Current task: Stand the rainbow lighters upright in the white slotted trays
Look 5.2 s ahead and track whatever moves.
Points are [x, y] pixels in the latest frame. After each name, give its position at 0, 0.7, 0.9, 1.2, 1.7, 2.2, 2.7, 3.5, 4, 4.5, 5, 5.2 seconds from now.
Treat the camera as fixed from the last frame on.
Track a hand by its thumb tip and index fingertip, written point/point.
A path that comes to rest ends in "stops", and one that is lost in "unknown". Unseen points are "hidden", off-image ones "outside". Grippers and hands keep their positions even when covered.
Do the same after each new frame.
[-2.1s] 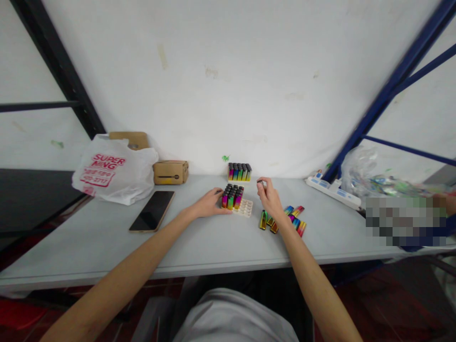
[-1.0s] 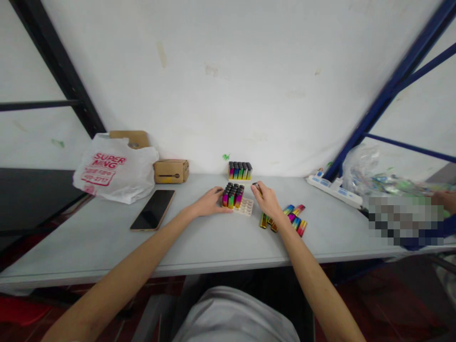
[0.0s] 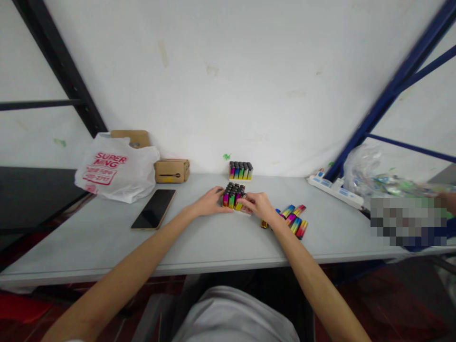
red rainbow lighter: [299, 210] [299, 210] [299, 210] [299, 210] [299, 210] [291, 201] [285, 194] [266, 181] [262, 190] [260, 195] [254, 190] [254, 192]
magenta rainbow lighter: [278, 224] [278, 224] [278, 224] [278, 224] [278, 224] [278, 219] [274, 212] stops
right hand: [237, 199]/[246, 208] [236, 199]/[245, 208] [236, 200]/[243, 208] [236, 202]/[243, 209] [256, 193]/[261, 201] [272, 214]/[279, 203] [281, 189]/[281, 185] [262, 178]/[261, 179] [260, 179]/[263, 194] [257, 186]/[261, 197] [251, 187]/[250, 188] [251, 186]/[253, 188]

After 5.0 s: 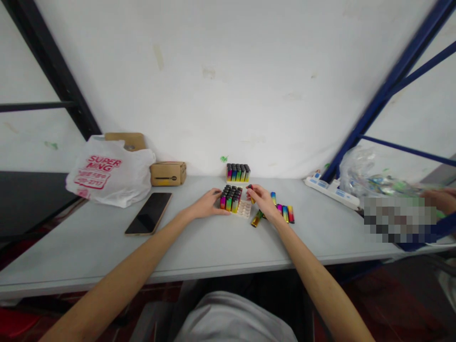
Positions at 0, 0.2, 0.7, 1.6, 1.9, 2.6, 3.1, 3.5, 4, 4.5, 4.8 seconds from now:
blue rainbow lighter: [274, 198] [274, 198] [274, 198] [273, 196] [272, 195] [263, 192] [261, 195] [258, 197] [255, 194] [247, 199] [245, 200]
right hand: [248, 189]/[248, 190] [248, 189]/[251, 190] [244, 193]/[250, 193] [271, 188]/[272, 188] [271, 195]/[274, 190] [263, 182]/[260, 196] [261, 182]/[259, 200] [256, 186]/[259, 203] [251, 190]/[249, 191] [246, 194]/[250, 196] [245, 196]/[248, 196]

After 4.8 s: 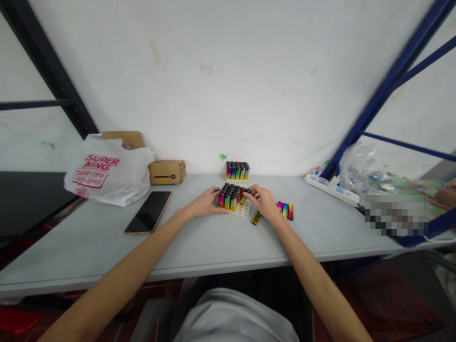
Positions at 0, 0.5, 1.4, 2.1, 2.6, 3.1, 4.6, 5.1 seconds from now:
blue rainbow lighter: [266, 209] [266, 209] [265, 190] [262, 195] [263, 194] [261, 194] [242, 199] [242, 199]
right hand: [244, 193]/[247, 194] [265, 182]/[265, 184] [257, 190]/[259, 193] [260, 187]/[263, 197] [261, 183]/[263, 196] [260, 182]/[259, 197] [245, 192]/[251, 198] [250, 201]/[253, 194]

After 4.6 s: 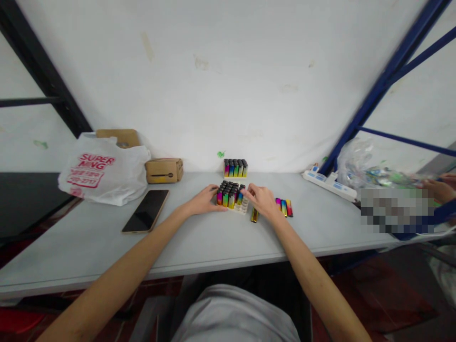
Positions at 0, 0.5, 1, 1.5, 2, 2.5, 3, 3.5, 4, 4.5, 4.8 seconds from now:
green rainbow lighter: [255, 215] [255, 215] [257, 198] [261, 183] [258, 187] [255, 189] [253, 194] [241, 201] stops
red rainbow lighter: [289, 208] [289, 208] [289, 208] [289, 208] [289, 208] [289, 208] [289, 208] [289, 208] [289, 208] [283, 206] [280, 205]
magenta rainbow lighter: [273, 210] [273, 210] [273, 210] [273, 210] [273, 210] [273, 210] [273, 210] [273, 210] [273, 210] [273, 210] [266, 204]
right hand: [243, 190]/[249, 196] [249, 199]/[251, 192] [253, 195]/[251, 195] [254, 178]/[255, 186] [253, 186]/[257, 194] [248, 185]/[250, 191] [248, 187]/[254, 196] [238, 197]/[246, 203] [236, 200]/[245, 205] [278, 195]/[283, 189] [262, 202]/[267, 194]

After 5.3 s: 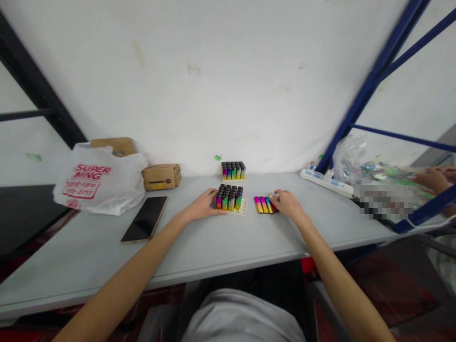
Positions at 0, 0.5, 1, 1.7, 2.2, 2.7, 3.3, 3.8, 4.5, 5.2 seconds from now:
red rainbow lighter: [274, 203] [267, 185] [257, 187] [257, 194] [258, 194] [259, 192] [259, 193] [255, 194] [241, 204] [234, 208]
right hand: [271, 196]/[273, 194] [262, 181]/[263, 185] [255, 182]/[253, 182] [252, 185]/[250, 197] [256, 181]/[257, 197] [250, 186]/[256, 198] [253, 190]/[255, 197] [249, 188]/[253, 197] [237, 204]/[245, 209] [261, 185]/[262, 194]

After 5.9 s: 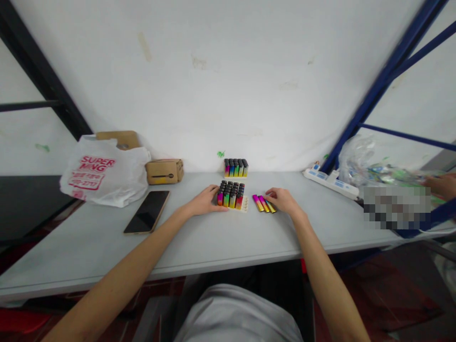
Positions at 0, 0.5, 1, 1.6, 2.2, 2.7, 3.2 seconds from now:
blue rainbow lighter: [271, 204] [273, 189] [259, 181] [254, 190] [256, 189] [253, 186] [246, 194]
right hand: [264, 196]/[265, 195] [270, 178]/[269, 182] [250, 176]/[255, 189] [248, 188]/[252, 196] [250, 187]/[254, 195] [249, 183]/[250, 189] [245, 191]/[251, 199]

